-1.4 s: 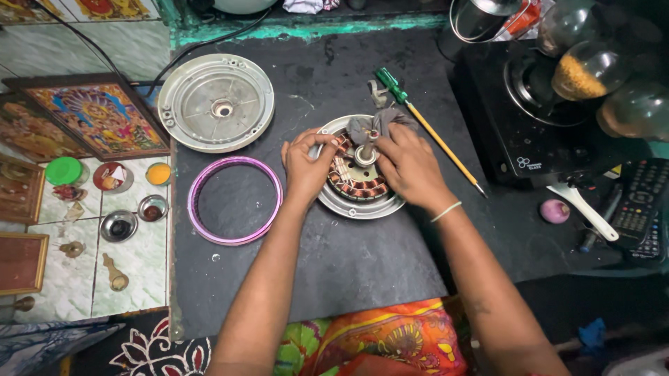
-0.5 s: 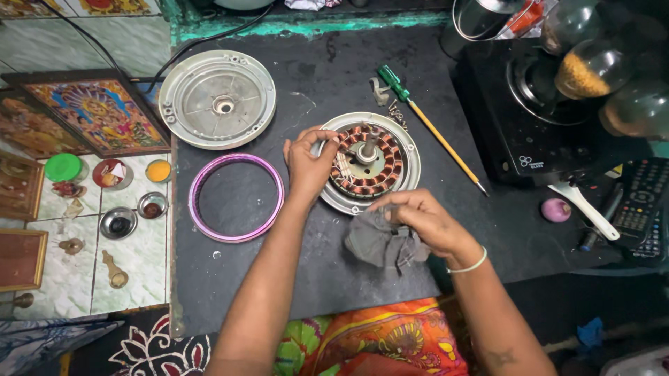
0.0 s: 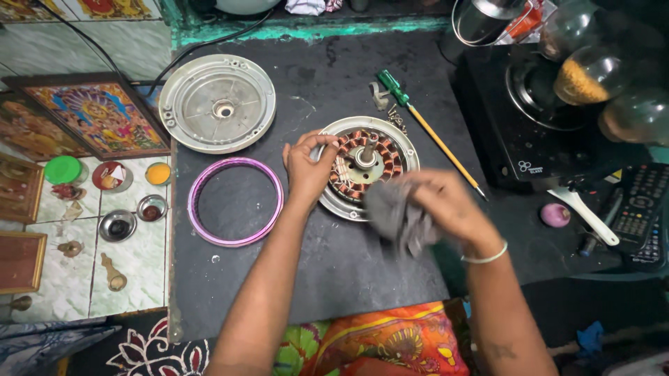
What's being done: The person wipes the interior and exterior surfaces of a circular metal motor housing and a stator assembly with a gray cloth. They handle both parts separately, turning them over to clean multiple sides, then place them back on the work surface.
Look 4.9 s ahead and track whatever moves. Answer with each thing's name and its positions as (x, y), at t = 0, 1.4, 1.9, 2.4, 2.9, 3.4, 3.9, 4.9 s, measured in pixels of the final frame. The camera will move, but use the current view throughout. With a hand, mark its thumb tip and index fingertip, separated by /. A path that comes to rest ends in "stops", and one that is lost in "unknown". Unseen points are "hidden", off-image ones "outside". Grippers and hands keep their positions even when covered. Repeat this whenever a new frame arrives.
gray cloth: (399, 216) (392, 203) (428, 160) (428, 160) (409, 206) (382, 230) (399, 226) (431, 187)
metal motor housing with copper-wound stator: (365, 167) (365, 168) (365, 167) (367, 167) (373, 168) (377, 169) (376, 168) (378, 162)
left hand: (337, 145)/(336, 143) (336, 146)/(334, 143) (335, 145)/(333, 141) (337, 146)/(334, 143) (342, 144)/(333, 128) stops
right hand: (412, 191)/(396, 187) (408, 230)/(397, 210) (438, 195)/(415, 166) (441, 189)/(419, 163) (409, 227)/(414, 209) (387, 245)/(391, 220) (400, 230)/(412, 213) (419, 222)/(416, 201)

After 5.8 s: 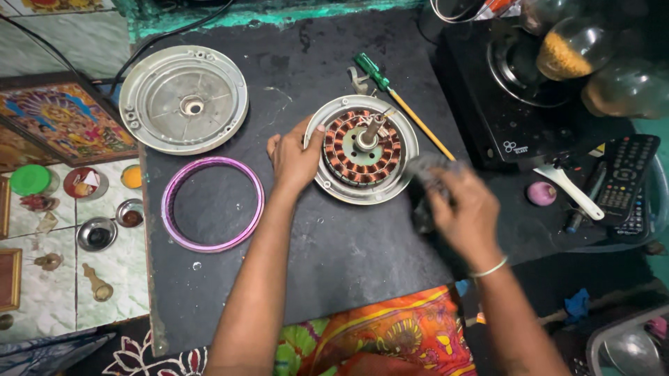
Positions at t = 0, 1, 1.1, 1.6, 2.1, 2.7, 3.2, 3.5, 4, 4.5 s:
gray cloth: (426, 183) (416, 173) (413, 185) (349, 215) (407, 189) (395, 202) (363, 219) (422, 182) (390, 214) (370, 220)
right hand: (430, 188)/(432, 169) (414, 199)/(411, 168) (409, 204)/(407, 179) (354, 241)/(350, 208) (406, 217)/(404, 190) (393, 227)/(394, 200) (368, 236)/(363, 208) (423, 201)/(415, 175) (392, 233)/(386, 201) (369, 237)/(372, 211)

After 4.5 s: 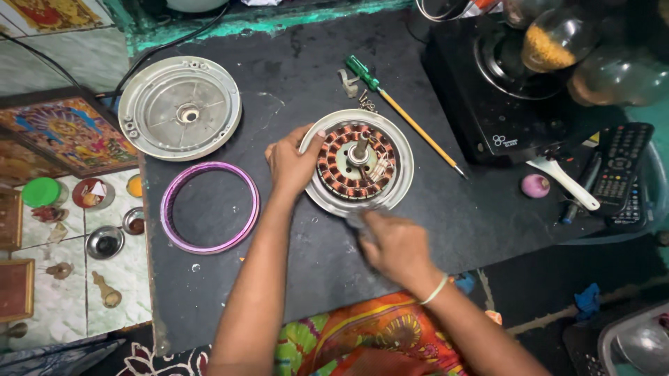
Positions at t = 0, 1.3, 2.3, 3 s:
gray cloth: (362, 220) (407, 166) (372, 239) (348, 207)
left hand: (322, 133)/(313, 127) (308, 130)/(304, 127) stops
right hand: (361, 238)/(363, 211) (413, 189)/(400, 160) (377, 235)/(374, 213) (359, 240)/(341, 221)

